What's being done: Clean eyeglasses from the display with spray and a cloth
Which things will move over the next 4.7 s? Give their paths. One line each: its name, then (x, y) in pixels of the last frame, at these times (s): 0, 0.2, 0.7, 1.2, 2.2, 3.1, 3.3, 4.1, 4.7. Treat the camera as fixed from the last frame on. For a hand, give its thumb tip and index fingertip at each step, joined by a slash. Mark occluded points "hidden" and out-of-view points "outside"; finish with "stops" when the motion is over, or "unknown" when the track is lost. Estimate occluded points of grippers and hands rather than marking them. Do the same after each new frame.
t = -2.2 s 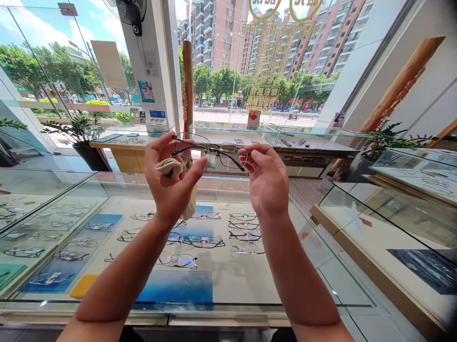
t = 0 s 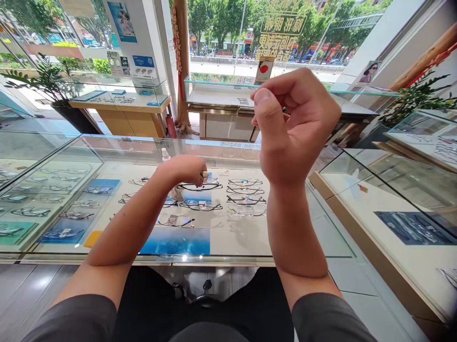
round thin-rimmed eyeglasses: (211, 178) (211, 178) (211, 178) (206, 180) (192, 95) (210, 105) (213, 106) (220, 106) (210, 89)
beige cleaning cloth: (179, 191) (205, 179) (205, 178) (200, 174) (177, 153) (184, 158) (185, 158) (188, 158) (174, 133)
left hand: (197, 185)/(197, 184) (198, 189)/(200, 186) (197, 187)/(200, 183) (197, 181)/(200, 180) (210, 113)/(200, 122) (219, 120)/(209, 130) (218, 121)/(211, 129) (230, 124)/(215, 131) (208, 118)/(202, 125)
right hand: (261, 84)/(249, 108) (260, 84)/(253, 112) (261, 84)/(252, 114) (260, 86)/(251, 118) (216, 112)/(228, 140) (231, 123)/(238, 117) (229, 123)/(238, 116) (221, 123)/(239, 114) (253, 106)/(266, 104)

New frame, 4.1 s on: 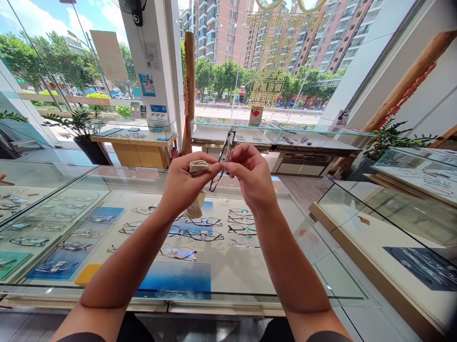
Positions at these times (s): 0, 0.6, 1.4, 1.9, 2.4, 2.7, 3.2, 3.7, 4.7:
round thin-rimmed eyeglasses: (224, 161) (218, 154) (210, 150) (214, 154) (217, 158) (213, 154) (195, 142) (208, 149) (220, 156)
beige cleaning cloth: (197, 190) (188, 171) (187, 184) (188, 188) (187, 174) (188, 188) (178, 180) (185, 169) (198, 195)
left hand: (230, 166)/(219, 170) (213, 161)/(209, 165) (207, 153)/(203, 160) (211, 158)/(207, 164) (217, 165)/(207, 169) (214, 160)/(206, 165) (195, 146)/(192, 153) (210, 154)/(203, 161) (224, 161)/(218, 165)
right hand: (223, 165)/(236, 159) (246, 153)/(255, 153) (222, 161)/(229, 166) (221, 162)/(226, 168) (226, 162)/(221, 158) (224, 163)/(218, 162) (220, 176)/(217, 179) (230, 177)/(217, 175) (208, 170)/(208, 169)

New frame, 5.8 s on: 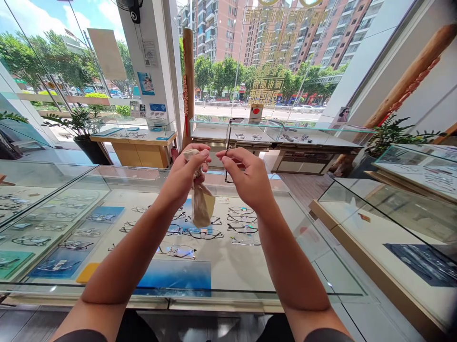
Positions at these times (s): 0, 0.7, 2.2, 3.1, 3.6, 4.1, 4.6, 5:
round thin-rimmed eyeglasses: (228, 151) (231, 150) (230, 151) (231, 151) (230, 151) (217, 160) (214, 162) (222, 155)
small white spray bottle: hidden (174, 193) (179, 177) (177, 139) (171, 149) (189, 157) (194, 159) (210, 164)
left hand: (213, 151)/(208, 151) (192, 169)/(198, 162) (181, 175)/(175, 177) (185, 134)/(186, 126) (167, 119)/(187, 161) (198, 144)/(200, 163) (200, 147)/(202, 165) (215, 159)/(208, 175)
right hand: (222, 157)/(216, 162) (225, 157)/(217, 161) (223, 158)/(217, 165) (224, 157)/(218, 165) (224, 156)/(220, 165) (216, 161)/(210, 171) (215, 161)/(208, 171) (224, 150)/(216, 158)

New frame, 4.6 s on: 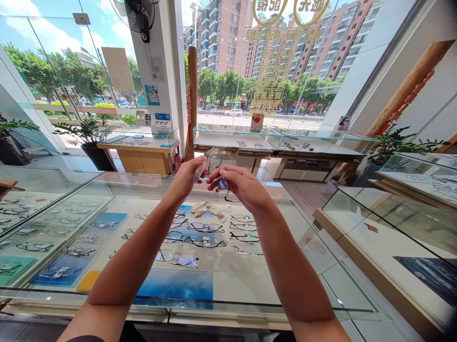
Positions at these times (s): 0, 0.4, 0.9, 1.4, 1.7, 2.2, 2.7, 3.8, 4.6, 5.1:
round thin-rimmed eyeglasses: (218, 170) (225, 164) (225, 164) (219, 168) (217, 174) (214, 177) (220, 170) (225, 164) (225, 164) (228, 162)
small white spray bottle: (201, 169) (215, 174) (215, 174) (210, 167) (210, 164) (214, 167) (203, 160) (185, 167) (177, 189) (177, 190)
left hand: (204, 156)/(205, 173) (218, 168)/(211, 183) (217, 167)/(210, 183) (209, 163)/(203, 176) (209, 164)/(207, 171) (213, 167)/(213, 164) (202, 154)/(204, 161) (188, 176)/(185, 170) (180, 198)/(176, 192) (202, 201)/(198, 199)
right hand: (218, 169)/(211, 179) (227, 159)/(219, 167) (226, 159)/(218, 167) (221, 163)/(217, 165) (217, 167)/(215, 167) (213, 172)/(213, 166) (219, 165)/(217, 160) (228, 160)/(225, 157) (227, 159)/(224, 157) (231, 158)/(228, 155)

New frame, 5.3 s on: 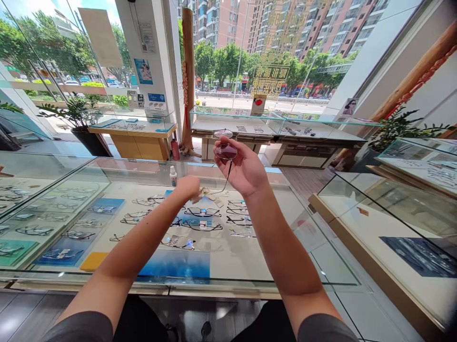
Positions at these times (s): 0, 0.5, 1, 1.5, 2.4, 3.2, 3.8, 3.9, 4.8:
round thin-rimmed eyeglasses: (226, 144) (226, 145) (223, 149) (222, 144) (216, 147) (218, 150) (205, 160) (205, 160) (210, 161)
beige cleaning cloth: (202, 195) (202, 173) (199, 170) (210, 176) (212, 170) (210, 174) (194, 152) (192, 151) (198, 153)
left hand: (197, 196)/(197, 193) (196, 155)/(195, 159) (204, 136)/(199, 144) (219, 149)/(220, 167) (219, 158)/(217, 167) (216, 146)/(215, 166) (196, 133)/(202, 149) (198, 137)/(201, 151) (209, 150)/(204, 145)
right hand: (228, 140)/(225, 136) (229, 139)/(224, 138) (224, 141)/(219, 143) (221, 142)/(214, 143) (217, 145)/(210, 147) (219, 144)/(217, 147) (208, 156)/(205, 161) (206, 158)/(205, 163) (208, 158)/(208, 164)

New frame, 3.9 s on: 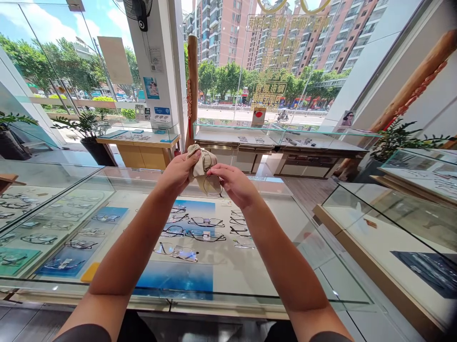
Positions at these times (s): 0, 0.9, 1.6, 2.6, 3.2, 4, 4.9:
round thin-rimmed eyeglasses: (209, 171) (214, 173) (207, 176) (222, 152) (229, 148) (209, 168) (237, 156)
beige cleaning cloth: (204, 168) (208, 171) (203, 171) (216, 175) (216, 173) (199, 159) (181, 180)
left hand: (203, 150)/(205, 162) (214, 162)/(208, 157) (204, 145)/(203, 159) (230, 179)/(225, 170) (217, 156)/(217, 166) (193, 137)/(206, 147) (185, 137)/(185, 165)
right hand: (211, 169)/(209, 174) (212, 169)/(212, 175) (204, 175)/(207, 179) (224, 156)/(221, 158) (232, 152)/(230, 155) (209, 178)/(203, 179) (238, 155)/(237, 162)

